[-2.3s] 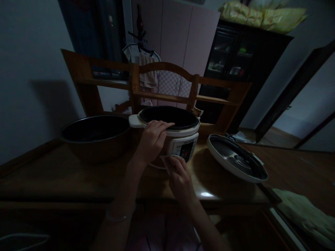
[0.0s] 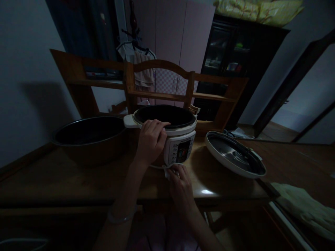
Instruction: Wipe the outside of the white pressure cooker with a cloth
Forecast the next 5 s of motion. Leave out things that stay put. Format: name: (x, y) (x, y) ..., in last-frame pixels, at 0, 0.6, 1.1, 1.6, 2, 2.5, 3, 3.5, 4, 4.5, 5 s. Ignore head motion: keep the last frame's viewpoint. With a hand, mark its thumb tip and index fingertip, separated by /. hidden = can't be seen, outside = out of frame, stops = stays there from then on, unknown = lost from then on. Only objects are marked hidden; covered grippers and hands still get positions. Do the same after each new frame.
white wiping cloth: (167, 171) (190, 157) (170, 156) (170, 164) (191, 144) (181, 157) (187, 156) (183, 153) (182, 163) (193, 142) (195, 141)
right hand: (172, 174)/(163, 169) (197, 163)/(189, 157) (177, 159)/(170, 153) (177, 167)/(170, 164) (195, 152)/(190, 148) (185, 160)/(182, 156) (191, 160)/(188, 157) (185, 155)/(184, 152) (185, 168)/(183, 164) (198, 142)/(197, 140) (196, 143)/(195, 141)

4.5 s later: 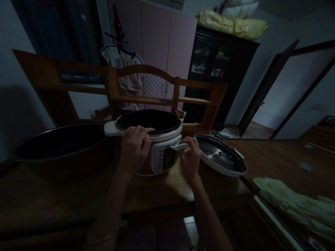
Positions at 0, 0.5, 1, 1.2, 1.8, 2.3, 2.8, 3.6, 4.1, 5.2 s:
white wiping cloth: (178, 146) (180, 146) (177, 158) (176, 162) (182, 141) (180, 150) (178, 155) (177, 160) (176, 164) (179, 154)
right hand: (184, 146)/(181, 144) (182, 147)/(180, 146) (179, 161)/(176, 158) (178, 165)/(176, 163) (183, 143)/(181, 141) (181, 152)/(179, 150) (180, 157)/(179, 156) (180, 163)/(177, 161) (180, 167)/(177, 164) (181, 157)/(179, 155)

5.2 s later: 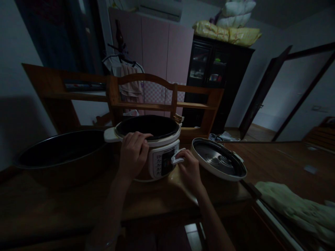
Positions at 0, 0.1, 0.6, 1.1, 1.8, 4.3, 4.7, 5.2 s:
white wiping cloth: (177, 158) (177, 160) (175, 165) (175, 171) (181, 146) (180, 184) (181, 181) (189, 169)
right hand: (179, 162)/(177, 160) (179, 163)/(176, 161) (179, 168)/(176, 166) (179, 174)/(175, 172) (185, 149)/(182, 146) (184, 188)/(181, 183) (179, 195)/(180, 183) (191, 178)/(191, 166)

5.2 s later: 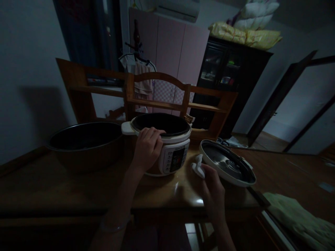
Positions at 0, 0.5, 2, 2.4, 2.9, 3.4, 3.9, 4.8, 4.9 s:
white wiping cloth: (198, 168) (183, 154) (155, 166) (155, 172) (180, 184) (191, 182) (188, 190) (186, 193) (186, 193)
left hand: (160, 138)/(167, 133) (160, 137)/(166, 134) (159, 135)/(168, 133) (162, 134)/(167, 134) (163, 129)/(164, 138) (161, 128)/(161, 137) (160, 129)/(158, 138) (146, 122)/(146, 131) (144, 121)/(145, 130)
right hand: (200, 177)/(201, 166) (187, 157)/(187, 154) (160, 168)/(155, 166) (161, 175)/(156, 173) (182, 182)/(179, 179) (194, 177)/(190, 177) (188, 184)/(187, 185) (187, 188)/(186, 188) (187, 187)/(186, 188)

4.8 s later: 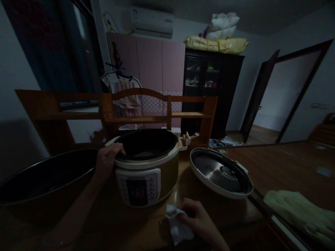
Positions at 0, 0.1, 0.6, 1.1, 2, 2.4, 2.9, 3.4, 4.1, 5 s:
white wiping cloth: (178, 224) (178, 224) (179, 184) (161, 177) (160, 178) (169, 188) (160, 173) (160, 186) (164, 197) (158, 173)
left hand: (120, 147)/(122, 157) (118, 146)/(121, 156) (110, 143)/(128, 144) (127, 163)/(140, 156) (125, 163)/(140, 156) (122, 165)/(140, 156) (123, 164)/(141, 157) (123, 165)/(141, 157) (126, 165)/(141, 157) (126, 165)/(141, 157)
right hand: (179, 217)/(178, 217) (178, 216)/(178, 216) (184, 185)/(182, 183) (162, 181)/(160, 178) (163, 182)/(161, 178) (170, 191)/(171, 193) (160, 178)/(159, 176) (160, 190)/(159, 188) (167, 202)/(164, 199) (160, 178)/(156, 175)

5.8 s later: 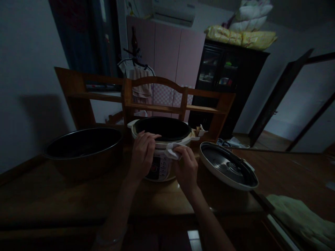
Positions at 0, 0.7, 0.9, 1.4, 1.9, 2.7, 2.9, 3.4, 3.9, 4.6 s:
white wiping cloth: (173, 151) (175, 162) (174, 170) (165, 160) (165, 172) (170, 186) (186, 166) (174, 154) (167, 167) (164, 184)
right hand: (178, 157)/(174, 151) (176, 166)/(174, 167) (175, 175)/(173, 176) (176, 166)/(167, 159) (174, 178)/(166, 171) (178, 186)/(173, 183) (188, 169)/(187, 167) (176, 158)/(174, 155) (176, 172)/(169, 170) (171, 187)/(166, 186)

